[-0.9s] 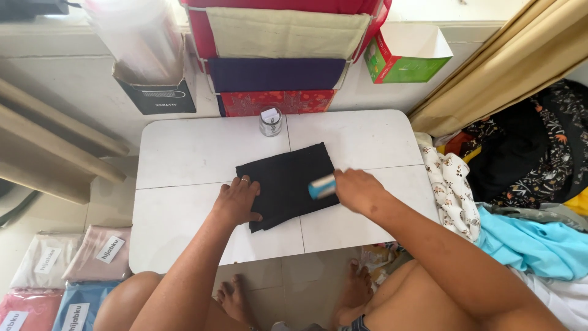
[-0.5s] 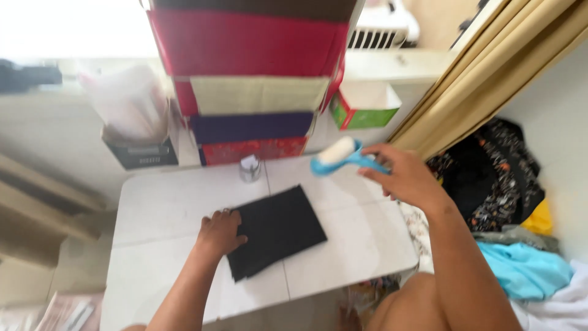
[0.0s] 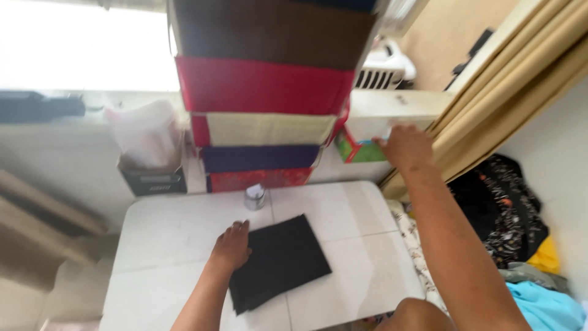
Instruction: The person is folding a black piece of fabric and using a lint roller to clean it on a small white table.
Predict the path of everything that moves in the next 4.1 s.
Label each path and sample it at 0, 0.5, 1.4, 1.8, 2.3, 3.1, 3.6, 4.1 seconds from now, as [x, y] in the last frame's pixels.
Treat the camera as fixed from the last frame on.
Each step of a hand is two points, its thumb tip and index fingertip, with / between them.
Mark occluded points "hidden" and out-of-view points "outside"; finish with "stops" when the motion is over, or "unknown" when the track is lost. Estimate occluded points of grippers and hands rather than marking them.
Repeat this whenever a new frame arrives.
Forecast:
blue lint roller: [377, 139] [381, 146] [381, 146] [381, 146] [381, 146] [381, 146] [380, 136] [311, 260]
folded black fabric: [279, 262] [278, 265] [278, 233] [281, 266] [277, 266] stops
left hand: [247, 250]/[245, 223] [245, 266]/[248, 242] [247, 260]/[253, 258] [257, 273]/[252, 269] [271, 294]/[253, 255] [277, 290]/[263, 244] [265, 296]/[251, 251] [269, 301]/[251, 252]
right hand: [377, 139]/[394, 138] [293, 242]/[282, 223] [330, 249]/[325, 244] [310, 273]/[314, 262] [296, 290]/[283, 248] [304, 264]/[297, 224] [388, 142]/[390, 117] [328, 262]/[321, 250]

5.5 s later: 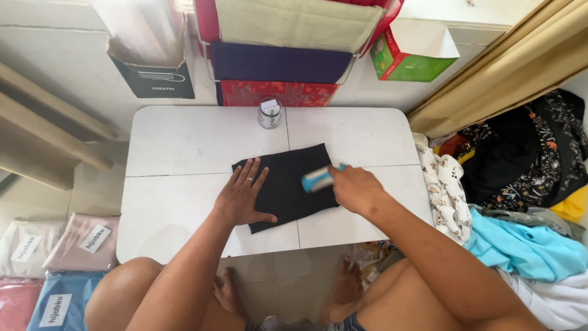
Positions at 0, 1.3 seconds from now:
blue lint roller: [321, 178] [265, 206]
left hand: [279, 220]/[264, 170] [241, 221]/[245, 174]
right hand: [340, 182]/[334, 172] [291, 198]/[273, 203]

